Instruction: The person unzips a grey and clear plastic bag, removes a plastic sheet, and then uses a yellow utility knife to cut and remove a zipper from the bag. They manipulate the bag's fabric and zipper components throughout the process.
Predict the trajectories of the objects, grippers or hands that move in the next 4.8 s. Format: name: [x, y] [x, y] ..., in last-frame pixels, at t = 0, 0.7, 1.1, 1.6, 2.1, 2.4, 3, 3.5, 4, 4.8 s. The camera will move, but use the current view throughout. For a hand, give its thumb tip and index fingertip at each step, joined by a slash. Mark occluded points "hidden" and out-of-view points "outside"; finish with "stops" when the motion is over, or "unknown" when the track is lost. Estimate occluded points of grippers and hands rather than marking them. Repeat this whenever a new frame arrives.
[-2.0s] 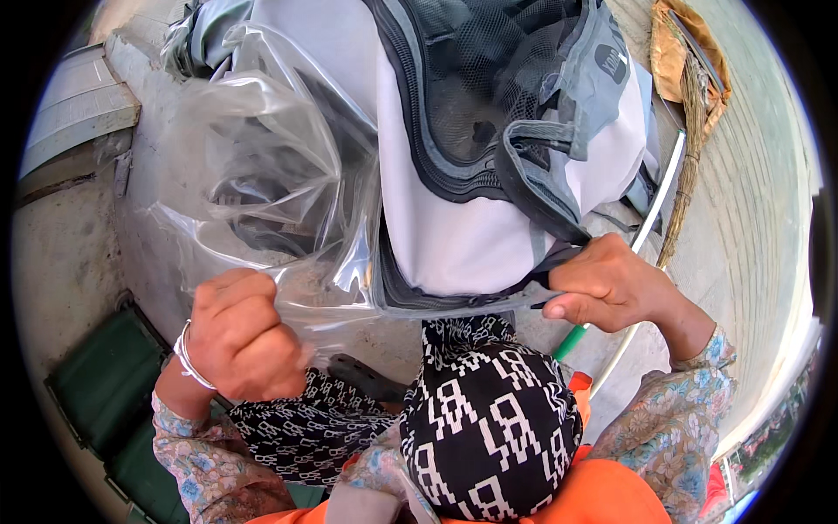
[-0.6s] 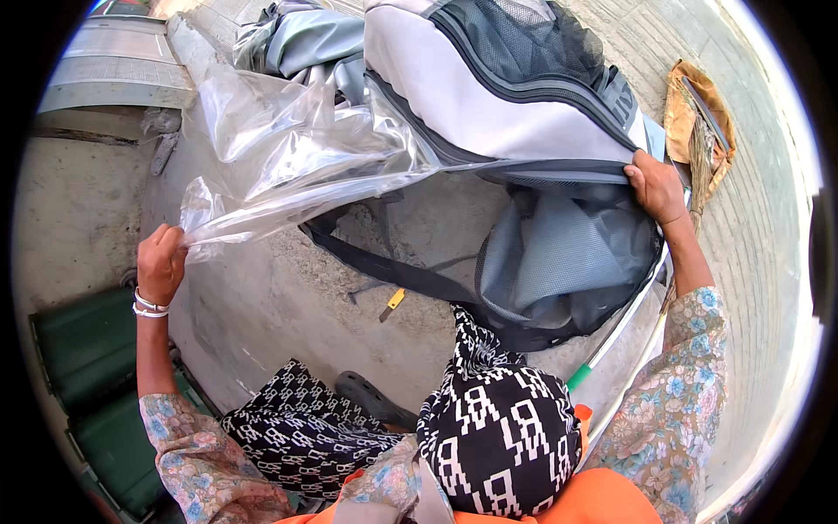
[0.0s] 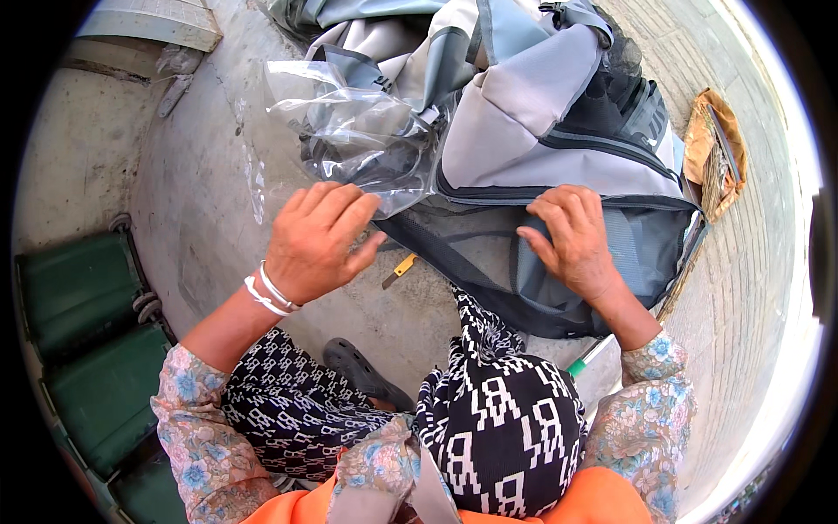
grey fabric bag with mesh and clear panels: [530, 157] [524, 136] [520, 131] [529, 145] [546, 146] [541, 142] [531, 124] [502, 121] [458, 81] [438, 73]
clear plastic sheet: [347, 144] [334, 129] [321, 179] [313, 154] [330, 148] [347, 144] [335, 185] [173, 320] [145, 319] [265, 337]
left hand: [359, 224]/[365, 189] [343, 196]/[330, 195] [243, 222]/[237, 217] [410, 209]/[403, 185] [484, 164]/[456, 155] [498, 127]/[466, 140] [272, 258]/[271, 252] [134, 361]/[138, 363] [82, 334]/[82, 335] [270, 393]/[277, 390]
right hand: [535, 226]/[543, 200] [574, 144]/[595, 146] [590, 132]/[595, 136] [444, 168]/[455, 144] [488, 84]/[509, 108] [494, 45]/[497, 61] [566, 43]/[573, 62] [623, 59]/[634, 86] [604, 64]/[610, 53] [526, 99]/[532, 94]

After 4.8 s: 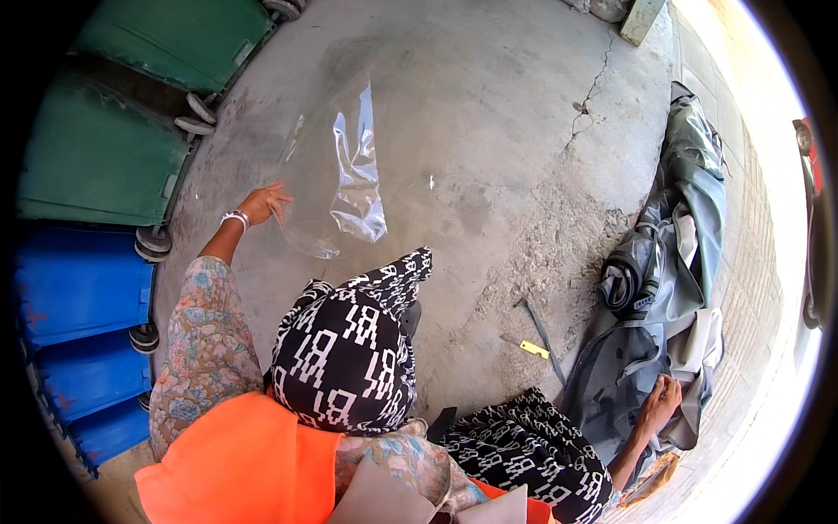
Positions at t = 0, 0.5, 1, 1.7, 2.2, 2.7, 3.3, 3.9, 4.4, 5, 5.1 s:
grey fabric bag with mesh and clear panels: [661, 301] [649, 365] [634, 367] [621, 324] [578, 216] [598, 248] [581, 218] [606, 259] [603, 287] [651, 363] [657, 374]
left hand: [269, 210]/[280, 218] [276, 173]/[301, 164] [625, 257]/[647, 267] [673, 231]/[686, 222] [643, 7]/[653, 3] outside outside outside [747, 247]/[728, 255] [688, 219]/[677, 207] [662, 241]/[647, 209]
right hand: [662, 381]/[664, 380] [641, 398]/[656, 395] [625, 433]/[646, 448] [610, 332]/[651, 312] [625, 431]/[640, 441] [637, 415]/[647, 420] [605, 346]/[641, 339] [661, 457]/[661, 449] [668, 425]/[685, 408] [618, 518]/outside [638, 509]/[642, 516]

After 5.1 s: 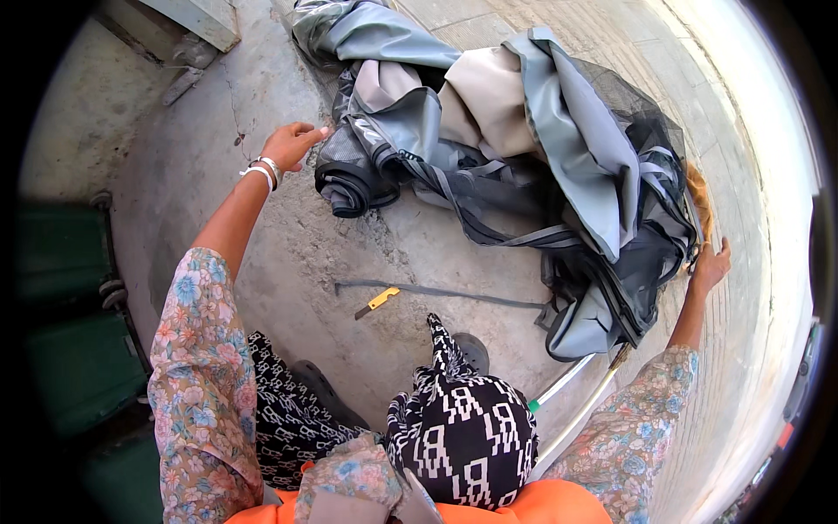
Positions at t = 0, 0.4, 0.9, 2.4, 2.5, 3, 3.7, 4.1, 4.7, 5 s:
grey fabric bag with mesh and clear panels: [517, 164] [503, 151] [482, 170] [446, 180] [469, 179] [467, 177] [465, 178] [467, 175] [462, 175] [460, 177]
left hand: [330, 129]/[314, 128] [337, 154]/[315, 127] [197, 202]/[193, 186] [370, 275]/[364, 246] [381, 268]/[373, 242] [336, 221]/[333, 211] [342, 196]/[335, 184] stops
right hand: [711, 242]/[726, 239] [569, 152]/[555, 116] [699, 242]/[700, 241] [388, 112]/[385, 98] [335, 178]/[327, 160] [414, 172]/[418, 169] [365, 174]/[366, 171] [372, 172]/[374, 169] [363, 172]/[365, 166] [354, 182]/[353, 171]

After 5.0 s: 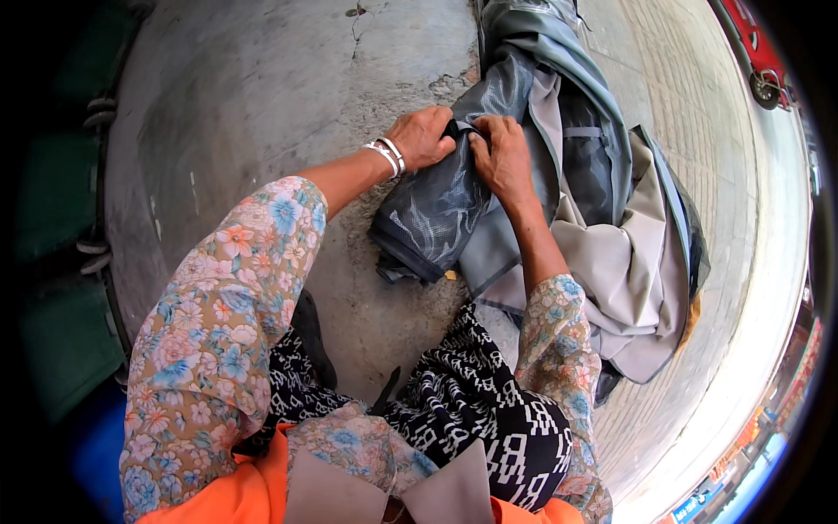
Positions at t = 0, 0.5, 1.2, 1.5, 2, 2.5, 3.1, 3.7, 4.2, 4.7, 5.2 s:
grey fabric bag with mesh and clear panels: [560, 196] [563, 195] [548, 201] [556, 193] [533, 200] [551, 211] [564, 200] [532, 170] [559, 56] [464, 157] [452, 127]
left hand: [446, 136]/[444, 120] [445, 136]/[437, 124] [434, 95]/[419, 85] [436, 176]/[462, 111] [335, 68]/[347, 42] [491, 183]/[500, 189] [414, 231]/[420, 228] [447, 114]/[434, 75] outside [310, 35]/outside [401, 77]/[381, 81]
right hand: [474, 135]/[480, 124] [465, 123]/[474, 114] [570, 154]/[557, 161] [520, 169]/[537, 158] [576, 184]/[581, 176] [561, 237]/[589, 218] [579, 188]/[619, 153] [576, 27]/[570, 13] [690, 54]/[696, 35] [524, 90]/[524, 85] outside

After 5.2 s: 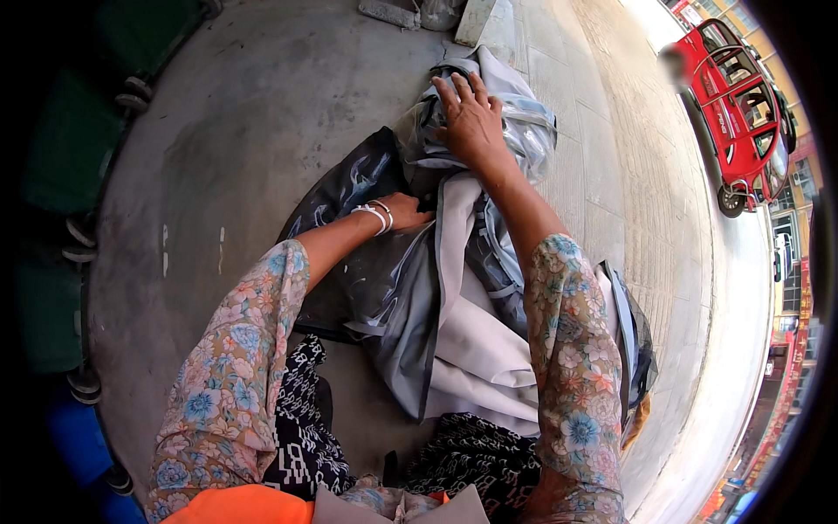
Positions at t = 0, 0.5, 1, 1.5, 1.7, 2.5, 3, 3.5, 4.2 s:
grey fabric bag with mesh and clear panels: [465, 269] [512, 267] [482, 303] [474, 286] [466, 279] [440, 269] [447, 275] [447, 274] [438, 275]
left hand: [430, 215]/[410, 210] [419, 258]/[411, 219] [375, 195]/[375, 185] [349, 138]/[354, 121] [258, 130]/[254, 122] [439, 225]/[442, 219] [495, 225]/[493, 204] [484, 209]/[481, 202] [474, 186]/[474, 171]
right hand: [448, 116]/[441, 85] [703, 183]/[700, 178] [597, 259]/[599, 259] [594, 225]/[595, 229] [679, 177]/[681, 173] [498, 253]/[502, 244] [511, 234]/[507, 235] [506, 235]/[502, 236] [504, 239]/[501, 238]

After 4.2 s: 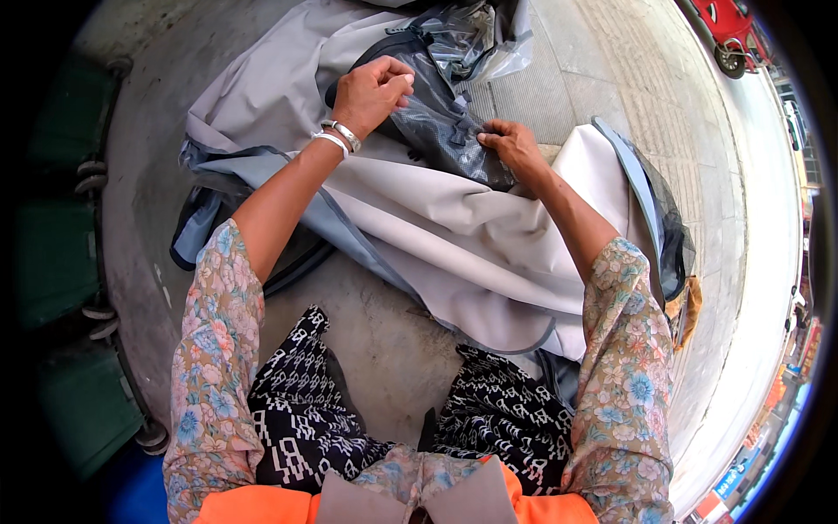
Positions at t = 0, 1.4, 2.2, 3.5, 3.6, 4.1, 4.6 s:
grey fabric bag with mesh and clear panels: [419, 196] [437, 182] [554, 174] [443, 185] [426, 169] [477, 175] [511, 227]
left hand: [410, 88]/[408, 73] [392, 252]/[389, 251] [372, 135]/[384, 124] [180, 179]/[176, 172] [152, 204]/[155, 199] [163, 240]/[167, 242] [351, 221]/[357, 215]
right hand: [478, 134]/[476, 134] [541, 159]/[554, 145] [434, 124]/[465, 74] [487, 64]/[494, 64] [574, 52]/[564, 63] [563, 130]/[567, 130] [450, 328]/[454, 312]

